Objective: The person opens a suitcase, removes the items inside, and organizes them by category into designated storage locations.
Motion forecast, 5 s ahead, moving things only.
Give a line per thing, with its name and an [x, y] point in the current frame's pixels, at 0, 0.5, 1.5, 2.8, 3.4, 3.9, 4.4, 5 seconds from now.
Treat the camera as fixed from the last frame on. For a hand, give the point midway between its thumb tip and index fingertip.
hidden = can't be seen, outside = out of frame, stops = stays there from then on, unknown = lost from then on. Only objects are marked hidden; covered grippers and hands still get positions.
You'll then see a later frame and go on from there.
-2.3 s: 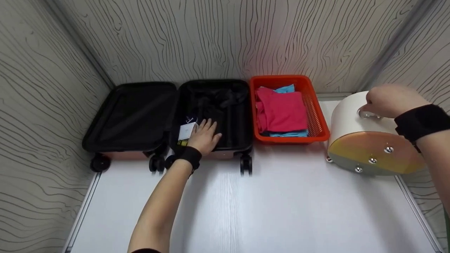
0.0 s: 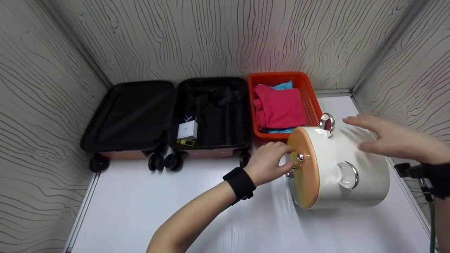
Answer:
orange drawer: [306, 164] [306, 165] [293, 163] stops

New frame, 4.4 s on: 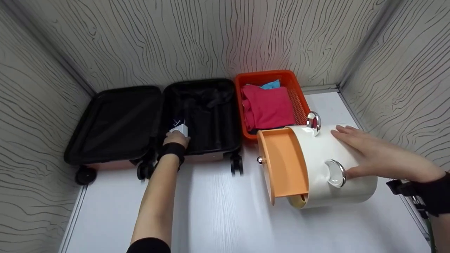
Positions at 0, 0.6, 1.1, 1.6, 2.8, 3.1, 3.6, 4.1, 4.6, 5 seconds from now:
small white square box: [180, 131] [184, 132] [205, 118] [256, 120] [290, 158] [291, 163] [292, 167] stops
left hand: [187, 141] [188, 140] [208, 127] [255, 132] [286, 169] [288, 172] [291, 177] [275, 159] [267, 168] [270, 165]

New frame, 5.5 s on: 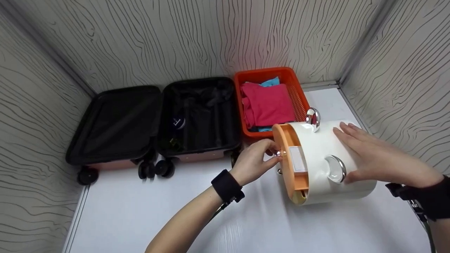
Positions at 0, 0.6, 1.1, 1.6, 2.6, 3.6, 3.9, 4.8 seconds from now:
yellow drawer: [297, 197] [297, 197] [289, 166] [289, 167] [281, 166] [275, 166] stops
left hand: [286, 161] [297, 161] [288, 168] [291, 171] [278, 173] [250, 166] [213, 145] [187, 151]
right hand: [344, 160] [344, 160] [344, 160] [341, 154] stops

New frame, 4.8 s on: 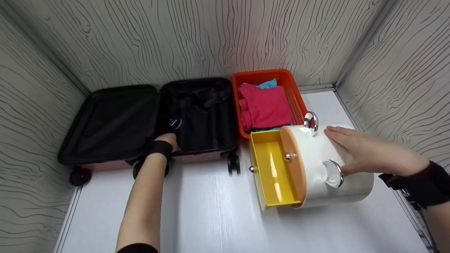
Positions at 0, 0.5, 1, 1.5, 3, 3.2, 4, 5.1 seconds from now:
yellow drawer: [272, 169] [272, 169] [272, 169] [272, 169] [272, 169] [271, 168] [279, 168] [285, 169]
small black and gold case: hidden [176, 144] [224, 129] [274, 171] [277, 177] [277, 177] [277, 177] hidden
left hand: [183, 152] [182, 151] [229, 136] [277, 173] [258, 167] [260, 175] [276, 174] [288, 174]

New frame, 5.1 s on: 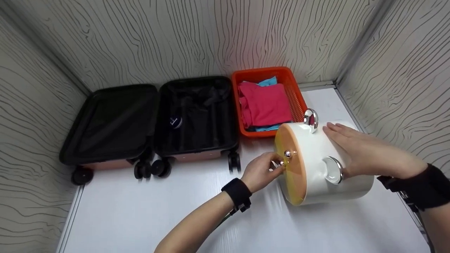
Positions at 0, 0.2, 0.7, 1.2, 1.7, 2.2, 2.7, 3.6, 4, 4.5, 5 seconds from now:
pale green drawer: hidden hidden [282, 182] [278, 172] [269, 172] stops
round dark blue tin: [175, 122] [175, 122] [175, 122] [175, 122] [175, 122] [175, 122] [175, 122] hidden hidden hidden [183, 135]
left hand: [288, 171] [285, 174] [282, 179] [277, 179] [258, 179] [251, 177] [220, 140] [186, 130] [185, 136] stops

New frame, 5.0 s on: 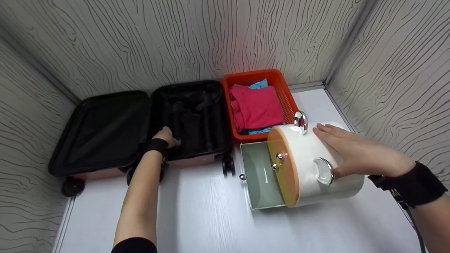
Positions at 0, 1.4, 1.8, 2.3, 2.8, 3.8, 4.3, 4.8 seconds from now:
pale green drawer: [260, 176] [260, 176] [260, 176] [260, 176] [261, 175] [273, 174] [275, 180] [277, 182]
round dark blue tin: [175, 141] [264, 180] [264, 180] [259, 179] [259, 179] hidden hidden hidden
left hand: [179, 141] [266, 184] [266, 184] [260, 160] [247, 183] [273, 182] [278, 182] [279, 184]

